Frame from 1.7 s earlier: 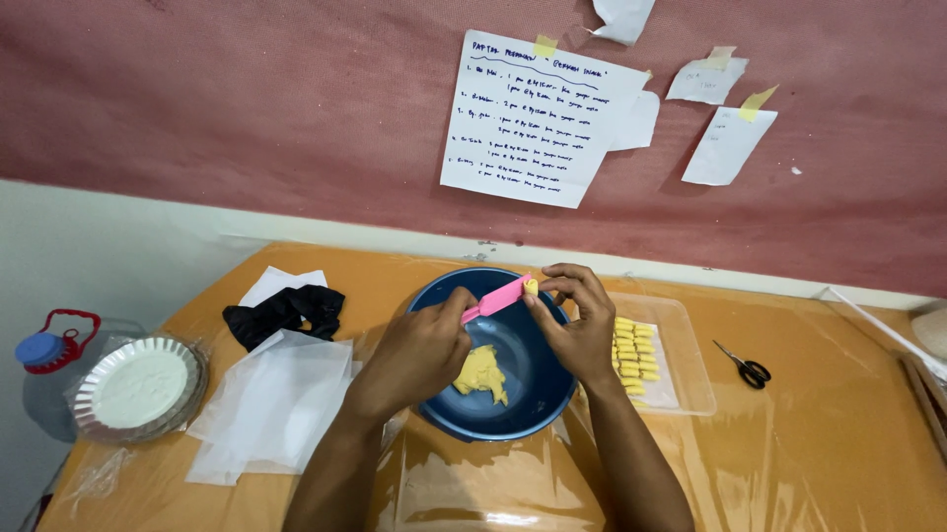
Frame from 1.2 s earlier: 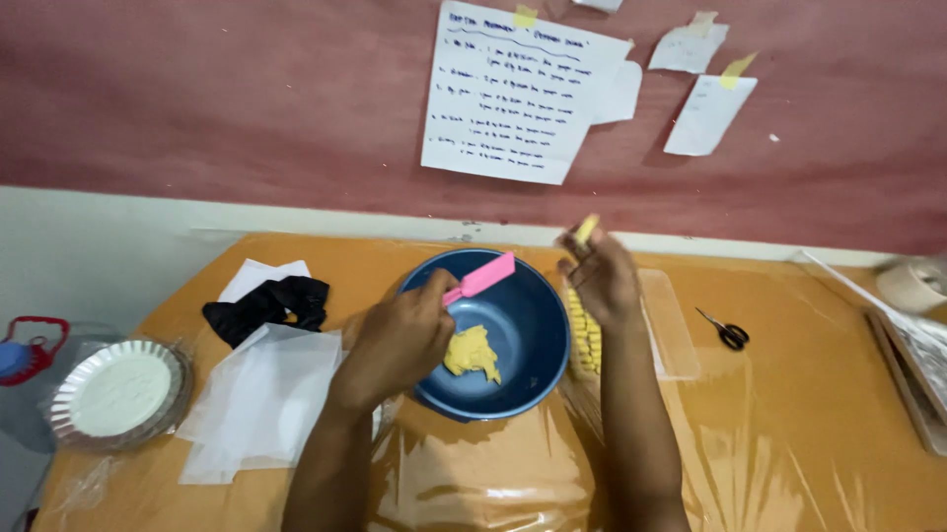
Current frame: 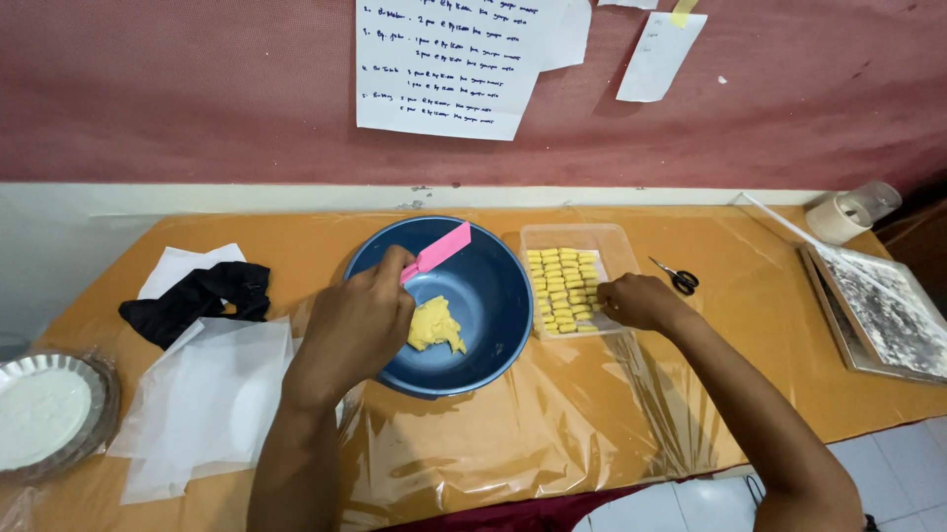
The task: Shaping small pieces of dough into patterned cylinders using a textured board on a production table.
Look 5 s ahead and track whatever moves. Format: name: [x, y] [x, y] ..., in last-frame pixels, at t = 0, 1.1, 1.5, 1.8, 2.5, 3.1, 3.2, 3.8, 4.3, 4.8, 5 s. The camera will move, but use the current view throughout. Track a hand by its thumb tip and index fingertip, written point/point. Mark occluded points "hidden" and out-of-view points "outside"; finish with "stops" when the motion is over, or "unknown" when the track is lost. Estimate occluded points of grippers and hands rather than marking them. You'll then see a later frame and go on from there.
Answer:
pink ridged shaping board: [441, 250] [440, 250] [438, 237] [439, 218] [443, 242] [447, 251] [443, 250] [450, 256] [431, 240] [421, 218] [414, 216]
small piece of yellow dough: hidden hidden hidden hidden hidden [439, 302] [438, 307] [439, 304] [459, 278] [468, 264] [474, 265]
large lump of yellow dough: [435, 327] [435, 327] [435, 327] [435, 327] [419, 324] [417, 330] [415, 331] [421, 340] [420, 325] stops
left hand: [391, 288]/[409, 268] [391, 290]/[407, 267] [395, 283]/[406, 251] [430, 256]/[422, 254] [433, 286]/[415, 273] [431, 317]/[420, 282] [430, 314]/[418, 283] [438, 323]/[428, 295] [427, 296]/[412, 278] [462, 272]/[420, 273] [456, 274]/[417, 277]
right hand: [606, 312]/[605, 308] [605, 313]/[606, 310] [594, 297]/[591, 288] [481, 318]/[482, 301] [435, 316]/[434, 291] [439, 314]/[423, 301] [439, 320]/[421, 303] [439, 316]/[428, 302] [458, 294]/[447, 275] [462, 271]/[460, 251] [463, 274]/[461, 255]

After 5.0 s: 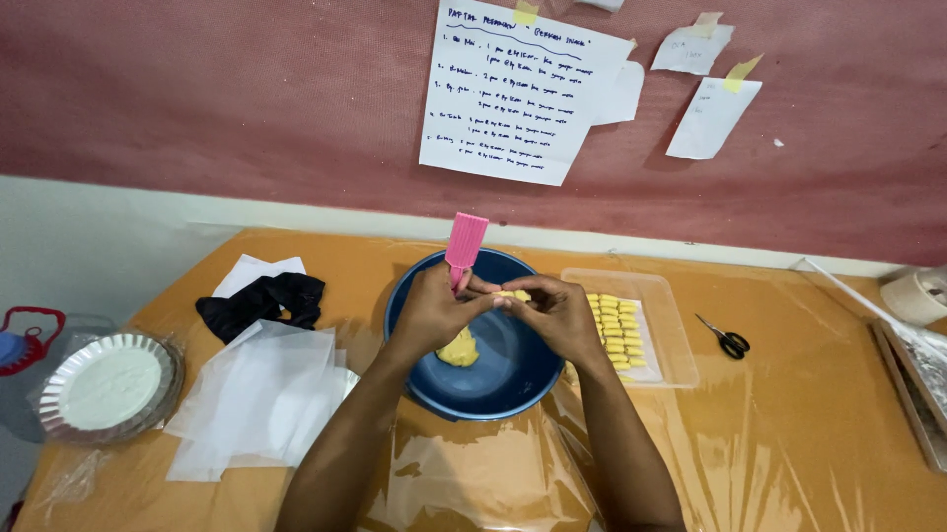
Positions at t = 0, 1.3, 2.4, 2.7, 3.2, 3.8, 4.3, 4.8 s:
pink ridged shaping board: [465, 244] [490, 276] [506, 289] [505, 288] [517, 302] stops
left hand: [497, 301]/[460, 300] [488, 320]/[465, 319] [502, 325]/[472, 339] [498, 317]/[473, 341] [506, 329]/[477, 347] [510, 332]/[478, 348] [510, 340]/[480, 354] [514, 339]/[482, 353]
right hand: [503, 303]/[504, 285] [517, 300]/[525, 268] [510, 296]/[508, 292] [520, 286]/[536, 266] [521, 291]/[508, 319] [513, 299]/[507, 319] [503, 304]/[496, 329] [508, 305]/[497, 328]

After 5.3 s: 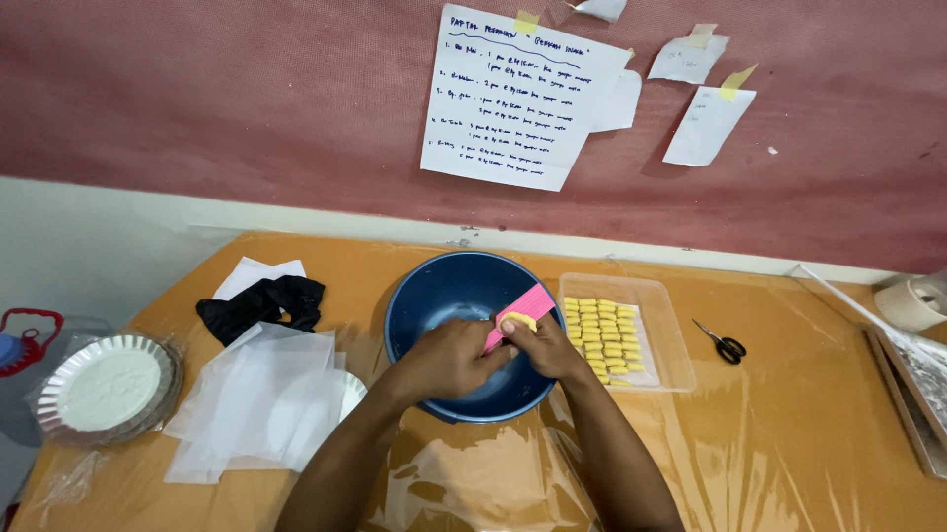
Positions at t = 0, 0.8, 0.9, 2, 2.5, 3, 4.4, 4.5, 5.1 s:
pink ridged shaping board: [521, 312] [522, 308] [523, 307] [535, 295] [531, 296] [535, 302] [545, 305] [546, 307] [497, 253]
small piece of yellow dough: [521, 321] [519, 321] [522, 319] [524, 305] [522, 308] [528, 310] [543, 311] [546, 313] [502, 264]
left hand: [515, 348]/[484, 361] [515, 348]/[487, 361] [516, 349]/[488, 361] [517, 312]/[501, 336] [510, 316]/[504, 346] [513, 321]/[508, 352] [517, 330]/[507, 347] [522, 335]/[509, 352] [510, 290]/[515, 309]
right hand: [501, 319]/[495, 332] [498, 322]/[495, 325] [502, 319]/[495, 327] [541, 308]/[526, 311] [544, 313]/[533, 325] [526, 312]/[514, 330] [528, 301]/[520, 336] [526, 305]/[521, 332] [506, 306]/[504, 298]

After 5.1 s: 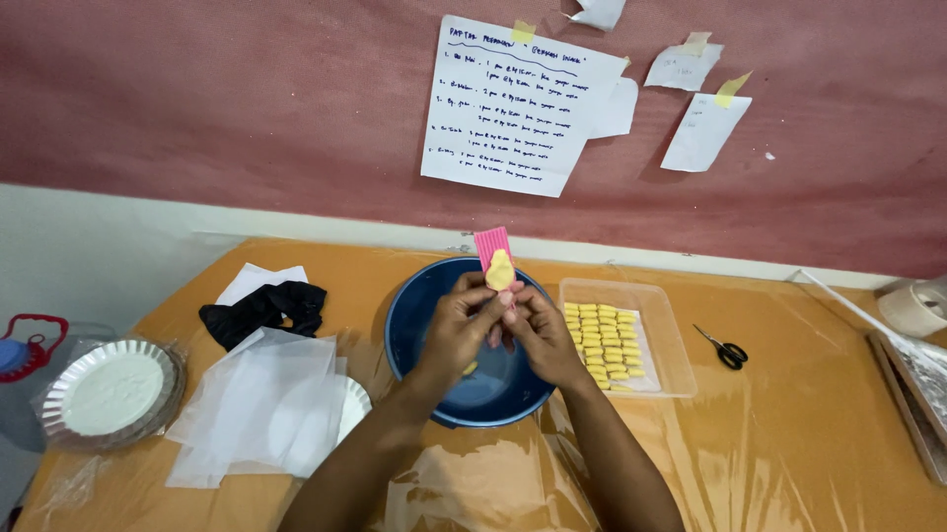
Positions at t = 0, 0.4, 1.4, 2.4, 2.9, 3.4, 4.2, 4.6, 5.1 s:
pink ridged shaping board: [496, 260] [469, 272] [466, 285] [470, 283] [474, 280] [472, 282] [471, 279] stops
small piece of yellow dough: [500, 270] [475, 274] [472, 289] [472, 284] [476, 284] [474, 284] [474, 283] [481, 278] [481, 278]
left hand: [507, 296]/[513, 315] [487, 288]/[481, 260] [488, 314]/[483, 264] [496, 297]/[492, 273] [501, 310]/[495, 268] [495, 290]/[499, 275] [492, 295]/[488, 291] [490, 291]/[497, 268] [502, 301]/[491, 257]
right hand: [504, 313]/[503, 304] [488, 316]/[481, 312] [489, 327]/[478, 327] [489, 325]/[479, 323] [492, 322]/[481, 320] [489, 327]/[482, 327] [493, 322]/[482, 322] [500, 316]/[490, 317] [498, 316]/[487, 316]

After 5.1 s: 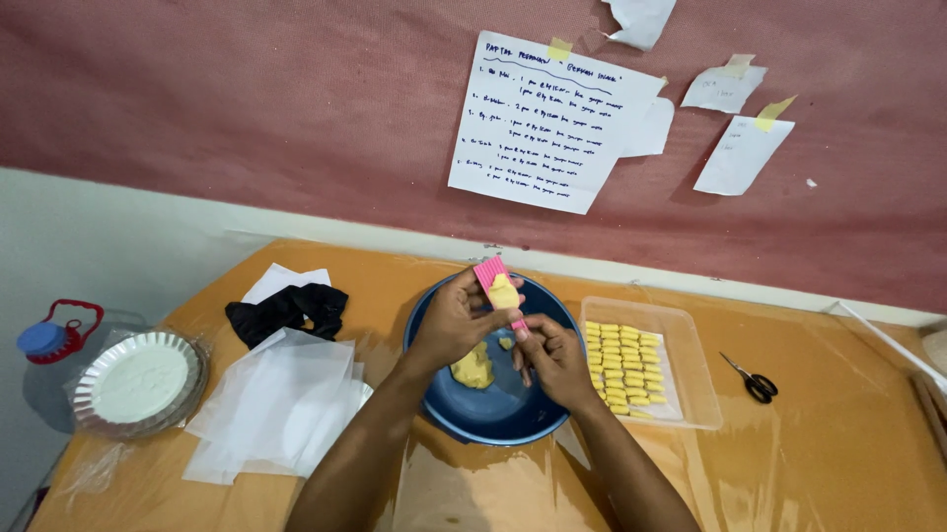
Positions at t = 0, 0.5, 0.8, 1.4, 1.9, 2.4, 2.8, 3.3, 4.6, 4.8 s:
left hand: [524, 317]/[514, 272] [524, 309]/[515, 279] [516, 301]/[510, 280] [516, 300]/[502, 271] [508, 293]/[500, 273] [509, 295]/[491, 266] [505, 290]/[491, 269] [506, 290]/[493, 269] [499, 293]/[476, 255] [496, 286]/[488, 269]

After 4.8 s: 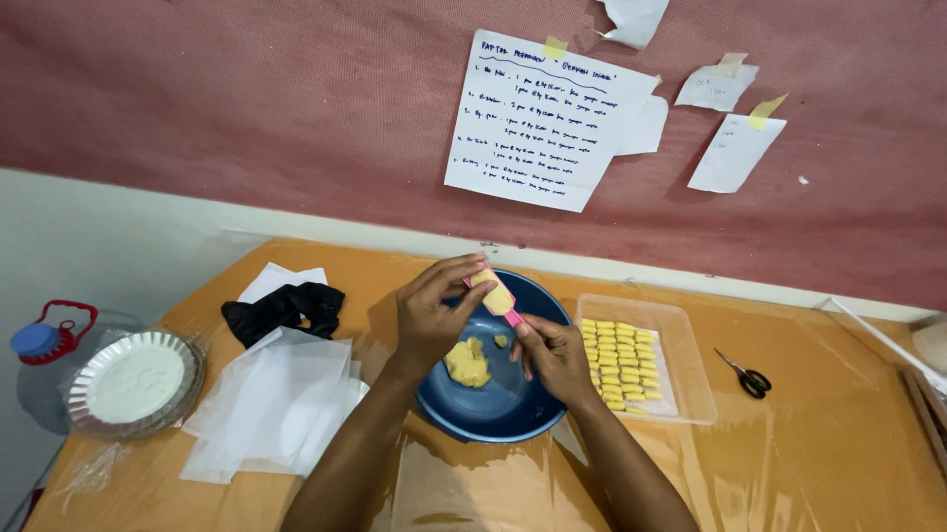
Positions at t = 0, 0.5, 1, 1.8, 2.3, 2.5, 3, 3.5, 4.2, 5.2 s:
left hand: [494, 283]/[485, 266] [463, 265]/[460, 234] [484, 284]/[486, 273] [469, 268]/[495, 276] [486, 279]/[493, 270] [472, 268]/[497, 270] [485, 287]/[499, 269] [490, 290]/[500, 272] [499, 286]/[503, 272] [491, 277]/[486, 267]

